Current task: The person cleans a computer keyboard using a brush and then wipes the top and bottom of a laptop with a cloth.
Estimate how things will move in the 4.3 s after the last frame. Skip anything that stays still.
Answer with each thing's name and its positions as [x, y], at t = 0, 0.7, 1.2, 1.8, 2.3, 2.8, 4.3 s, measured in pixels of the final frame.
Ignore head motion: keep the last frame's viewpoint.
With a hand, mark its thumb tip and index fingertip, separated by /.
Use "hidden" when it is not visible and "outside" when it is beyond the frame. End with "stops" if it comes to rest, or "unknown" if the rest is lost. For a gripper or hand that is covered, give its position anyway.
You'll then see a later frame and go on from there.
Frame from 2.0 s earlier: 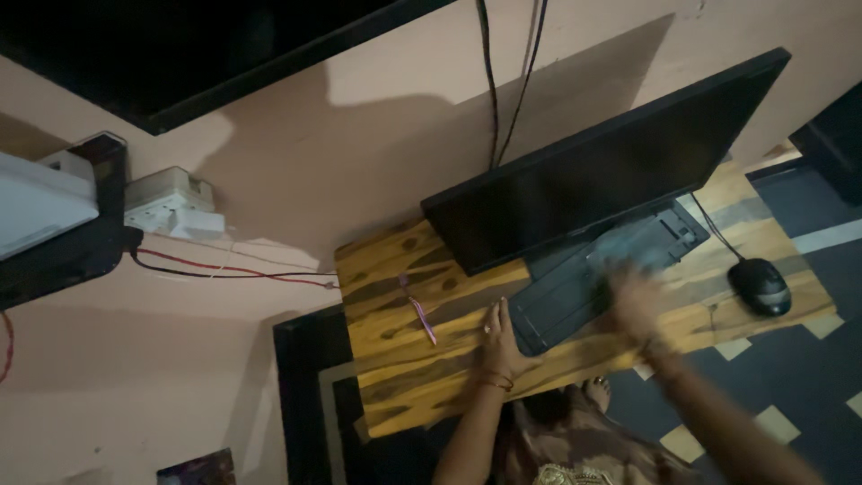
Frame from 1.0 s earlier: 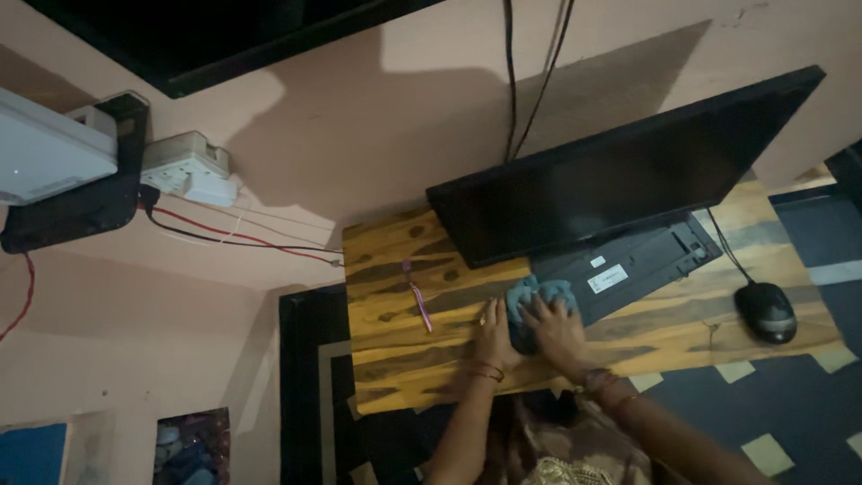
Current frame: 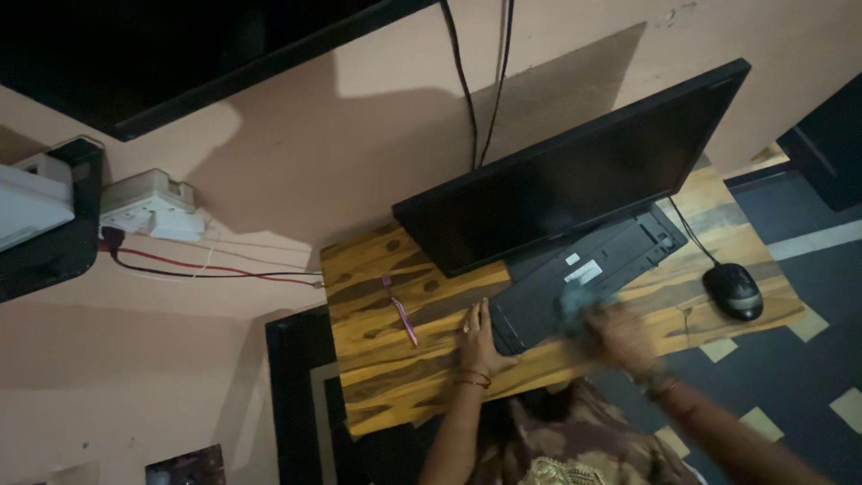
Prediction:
blue cleaning cloth: [582, 309] [553, 330] [624, 242] [614, 246] [563, 305] [641, 275] [521, 352]
left hand: [520, 359]/[483, 299] [517, 357]/[481, 298] [522, 361]/[475, 300] [522, 360]/[477, 300] [520, 355]/[479, 299] [524, 357]/[480, 299] [503, 359]/[476, 302]
right hand: [598, 343]/[589, 305] [557, 351]/[544, 323] [631, 247]/[622, 223] [624, 276]/[615, 245] [576, 325]/[565, 299] [654, 296]/[665, 266] [525, 372]/[533, 347]

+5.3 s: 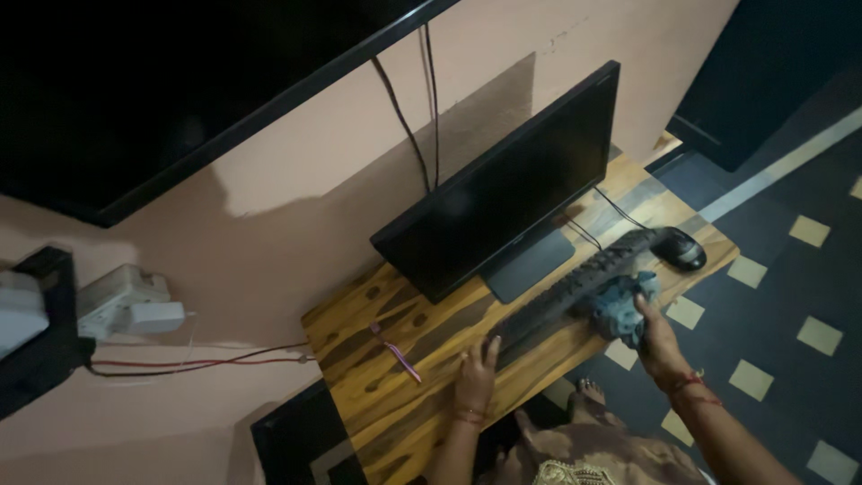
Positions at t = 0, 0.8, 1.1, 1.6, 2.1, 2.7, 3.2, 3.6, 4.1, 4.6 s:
black computer keyboard: [572, 294] [568, 294] [564, 298] [568, 298] [564, 301] [560, 303] [554, 306] [554, 313] [556, 315] [559, 307]
blue cleaning cloth: [621, 307] [658, 276] [624, 254] [568, 315] [600, 265] [570, 264] [503, 338] [591, 287] [536, 362] [575, 313]
left hand: [483, 361]/[495, 336] [492, 380]/[505, 355] [509, 387]/[493, 343] [522, 379]/[465, 335] [518, 382]/[461, 336] [515, 384]/[458, 338] [508, 376]/[454, 338] [510, 388]/[456, 341] [511, 392]/[455, 346] [518, 385]/[460, 340]
right hand: [640, 296]/[629, 294] [660, 278]/[668, 270] [628, 263]/[635, 235] [552, 336]/[534, 314] [579, 274]/[568, 261] [559, 288]/[547, 262] [505, 384]/[479, 357] [587, 311]/[587, 275] [544, 385]/[519, 358] [571, 330]/[554, 309]

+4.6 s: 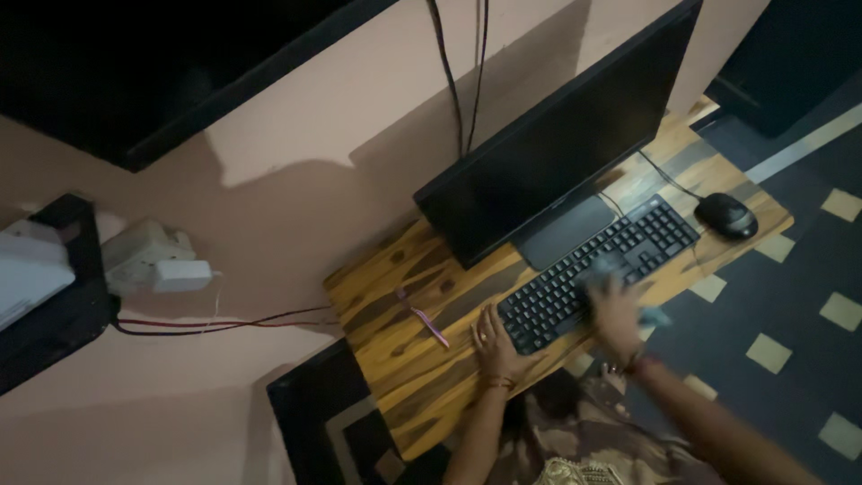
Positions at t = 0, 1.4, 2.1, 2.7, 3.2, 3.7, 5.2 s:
blue cleaning cloth: [610, 283] [669, 226] [693, 272] [687, 269] [676, 263] [699, 267] [648, 252]
right hand: [604, 300]/[588, 278] [682, 246]/[659, 216] [675, 251]/[690, 238] [675, 253]/[682, 247] [694, 252]/[685, 233] [708, 261]/[706, 233] [654, 263]/[641, 255]

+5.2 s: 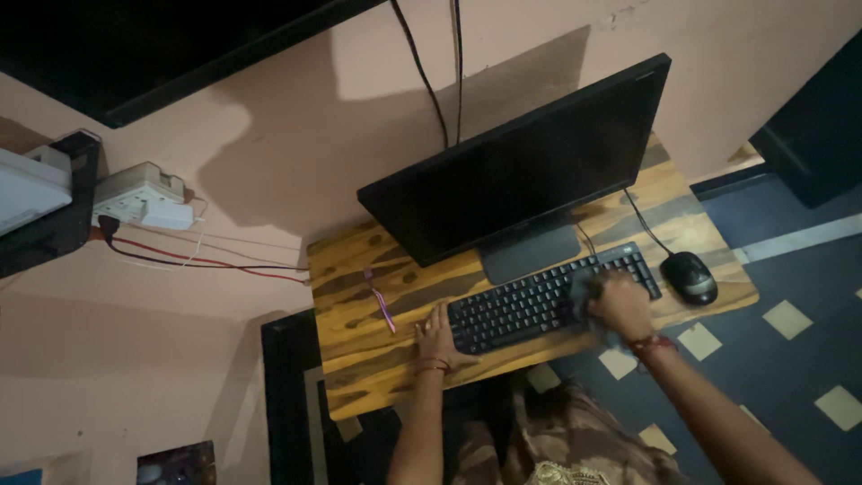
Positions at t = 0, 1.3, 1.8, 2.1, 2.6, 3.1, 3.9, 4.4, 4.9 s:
black computer keyboard: [554, 300] [545, 303] [538, 303] [533, 308] [524, 310] [525, 315] stops
blue cleaning cloth: [591, 296] [563, 268] [476, 306] [539, 293] [546, 307] [531, 332] [526, 341] [564, 338] [458, 368]
left hand: [481, 362]/[442, 299] [474, 361]/[437, 300] [467, 357]/[433, 302] [457, 368]/[433, 303] [451, 371]/[428, 304] [452, 372]/[425, 305] [454, 372]/[428, 306] [455, 374]/[429, 307] [456, 356]/[428, 303]
right hand: [592, 308]/[585, 298] [570, 288]/[572, 254] [495, 318]/[482, 296] [544, 307]/[547, 284] [532, 335]/[551, 300] [518, 353]/[537, 331] [524, 359]/[537, 332] [566, 338]/[579, 320] [467, 380]/[467, 359]

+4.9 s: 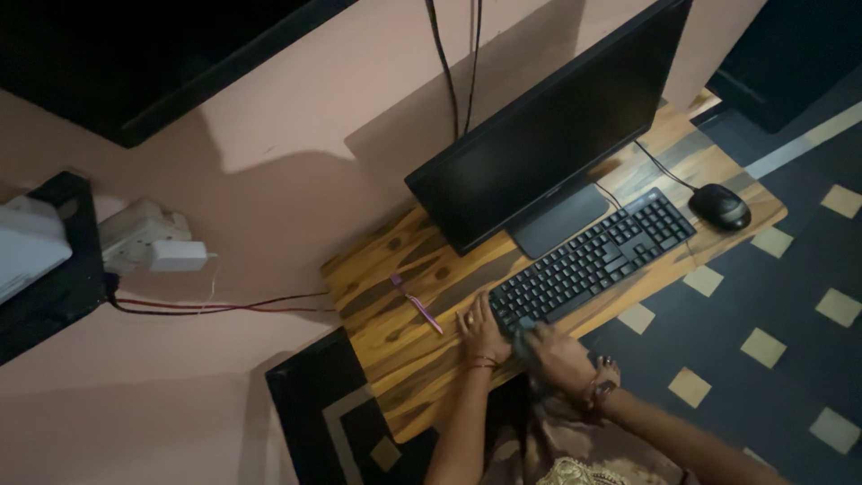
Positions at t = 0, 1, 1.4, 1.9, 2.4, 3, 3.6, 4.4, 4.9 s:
black computer keyboard: [593, 265] [601, 253] stops
blue cleaning cloth: [529, 341] [614, 274] [557, 320] [593, 264] [597, 266] [604, 281] [598, 279] [592, 288] [599, 281]
left hand: [523, 329]/[481, 283] [536, 337]/[488, 280] [531, 332]/[489, 279] [538, 336]/[491, 278] stops
right hand: [543, 350]/[536, 330] [619, 287]/[607, 262] [566, 318]/[554, 294] [592, 276]/[594, 246] [601, 277]/[601, 251] [603, 269]/[600, 249] [598, 282]/[602, 271] [591, 281]/[599, 277] [600, 295]/[605, 272]

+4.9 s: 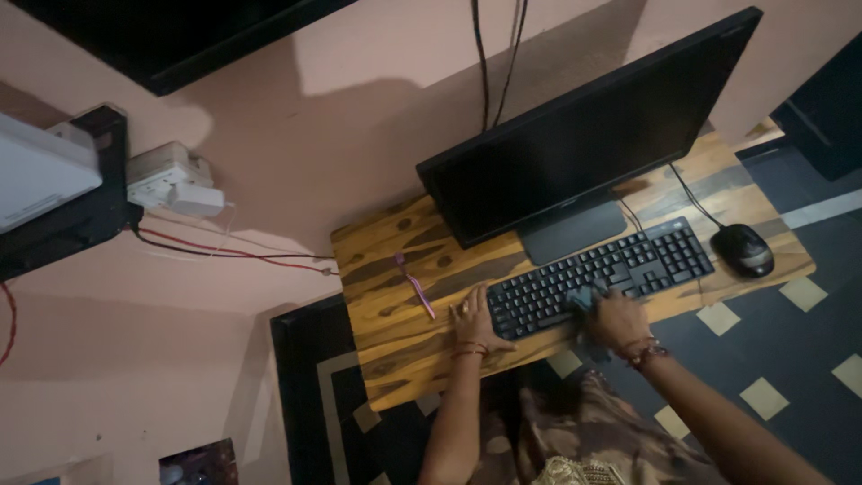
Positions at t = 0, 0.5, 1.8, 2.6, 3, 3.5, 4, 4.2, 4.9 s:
black computer keyboard: [599, 279] [598, 283] [584, 286] [584, 285] [585, 286] [589, 281] [585, 282] [585, 282] [592, 279]
blue cleaning cloth: [585, 307] [558, 305] [518, 333] [599, 303] [590, 314] [676, 252] [726, 244] [724, 242] [755, 280]
left hand: [516, 349]/[482, 283] [514, 351]/[482, 285] [494, 342]/[474, 285] [507, 349]/[475, 284] [504, 349]/[475, 283] [506, 344]/[477, 279] [506, 346]/[474, 282] [507, 346]/[474, 279] [519, 339]/[480, 290]
right hand: [582, 320]/[593, 300] [557, 321]/[565, 288] [520, 359]/[505, 331] [598, 327]/[602, 300] [599, 335]/[603, 308] [648, 269]/[672, 234] [720, 263]/[735, 230] [711, 266]/[726, 235] [757, 273]/[781, 269]

